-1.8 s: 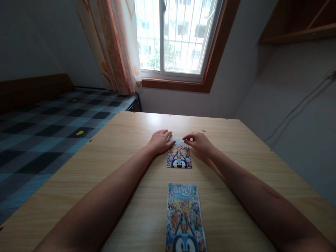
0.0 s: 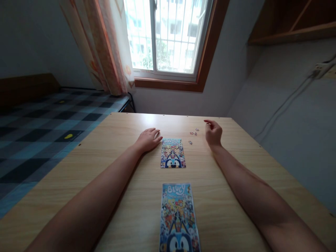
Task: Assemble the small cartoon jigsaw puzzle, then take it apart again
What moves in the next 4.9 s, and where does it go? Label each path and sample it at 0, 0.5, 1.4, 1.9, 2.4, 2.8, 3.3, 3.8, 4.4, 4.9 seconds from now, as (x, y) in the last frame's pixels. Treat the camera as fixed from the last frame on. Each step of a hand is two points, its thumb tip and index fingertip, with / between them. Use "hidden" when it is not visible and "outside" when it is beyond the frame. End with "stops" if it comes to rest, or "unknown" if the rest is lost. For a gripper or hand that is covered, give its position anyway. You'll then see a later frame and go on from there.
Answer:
tiny jigsaw piece: (190, 143) (190, 143) (191, 143) (194, 143) (195, 143) (196, 144) (187, 143) (177, 147) hidden hidden
right hand: (208, 125)/(204, 121) (207, 129)/(205, 124) (192, 143)/(191, 144) (196, 145)/(195, 146) (196, 147)/(194, 144) (196, 148)/(197, 147) (187, 145)/(186, 144) (177, 149)/(177, 147) (177, 150)/(175, 144) (178, 149)/(176, 150)

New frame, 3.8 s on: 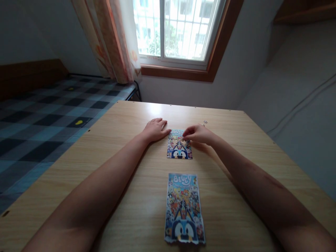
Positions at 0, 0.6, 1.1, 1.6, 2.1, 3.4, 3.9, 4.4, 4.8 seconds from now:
right hand: (183, 140)/(183, 138) (183, 140)/(181, 134) (184, 140)/(182, 140) (187, 129)/(185, 129) (188, 139)/(182, 143) (210, 125)/(206, 119) (209, 124)/(210, 123) (211, 124)/(212, 124) (210, 123)/(210, 122)

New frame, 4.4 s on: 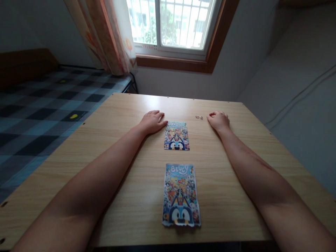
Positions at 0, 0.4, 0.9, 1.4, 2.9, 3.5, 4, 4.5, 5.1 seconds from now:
tiny jigsaw piece: (208, 116) (207, 114) (186, 130) (186, 134) (176, 131) hidden hidden hidden hidden
right hand: (209, 117)/(210, 116) (207, 115)/(207, 115) (189, 135)/(185, 132) (187, 138)/(185, 135) (180, 133)/(176, 132) (182, 126)/(177, 123) (181, 134)/(179, 135) (183, 138)/(181, 138) (199, 117)/(195, 113)

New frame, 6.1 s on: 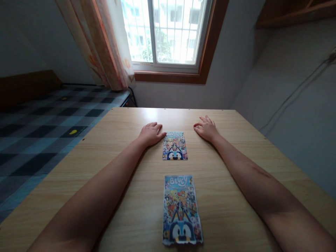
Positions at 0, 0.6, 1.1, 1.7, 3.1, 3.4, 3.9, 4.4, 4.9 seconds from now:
tiny jigsaw piece: (195, 127) (193, 129) (168, 142) (168, 143) hidden hidden hidden hidden hidden
tiny jigsaw piece: (197, 127) (197, 127) (197, 127) (197, 127) (197, 128) (199, 128) (172, 135) (175, 132) (174, 132)
left hand: (165, 133)/(162, 127) (165, 134)/(161, 127) (166, 134)/(162, 128) (166, 134)/(162, 128) (165, 134)/(161, 127) (165, 134)/(161, 127) (166, 134)/(162, 128) (167, 127)/(166, 121) (173, 133)/(173, 131)
right hand: (195, 129)/(194, 127) (193, 129)/(193, 129) (168, 145)/(167, 144) (169, 145)/(168, 144) (197, 128)/(197, 128) (200, 129)/(199, 128) (172, 137)/(170, 133) (174, 131)/(176, 129) (176, 130)/(177, 128)

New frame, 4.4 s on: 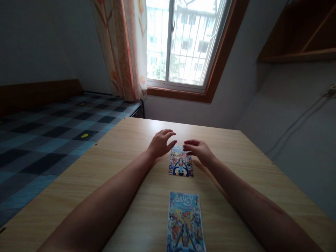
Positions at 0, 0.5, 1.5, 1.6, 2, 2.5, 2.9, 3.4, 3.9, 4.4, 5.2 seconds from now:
small cartoon jigsaw puzzle: (181, 160) (181, 160) (181, 160) (181, 160) (181, 160) (181, 160) (181, 160) (181, 160) (181, 160) (184, 156) (252, 156)
tiny jigsaw piece: (184, 147) (183, 146) (176, 153) (176, 153) (175, 153) hidden hidden hidden hidden hidden hidden
left hand: (176, 141)/(176, 135) (182, 147)/(182, 146) (174, 157)/(175, 156) (174, 157)/(175, 156) (174, 153)/(171, 152) (173, 149)/(173, 141) (174, 152)/(172, 139) (173, 147)/(172, 139) (164, 136)/(162, 132) (163, 137)/(161, 131) (163, 138)/(162, 137)
right hand: (184, 146)/(185, 144) (185, 144)/(185, 143) (188, 149)/(184, 147) (188, 150)/(183, 149) (184, 156)/(179, 158) (188, 150)/(181, 145) (189, 149)/(190, 140) (187, 148)/(189, 142) (193, 145)/(194, 139) (179, 164)/(179, 152) (254, 164)/(250, 161)

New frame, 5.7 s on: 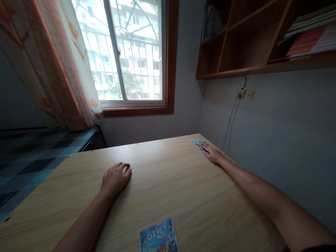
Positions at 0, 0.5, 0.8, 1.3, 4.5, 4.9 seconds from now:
Bluey puzzle packet: (159, 244) (159, 244) (159, 244) (191, 222) (232, 172) (232, 172)
right hand: (203, 152)/(203, 147) (202, 154)/(203, 145) (193, 185)/(189, 169) (207, 238)/(199, 224) unknown

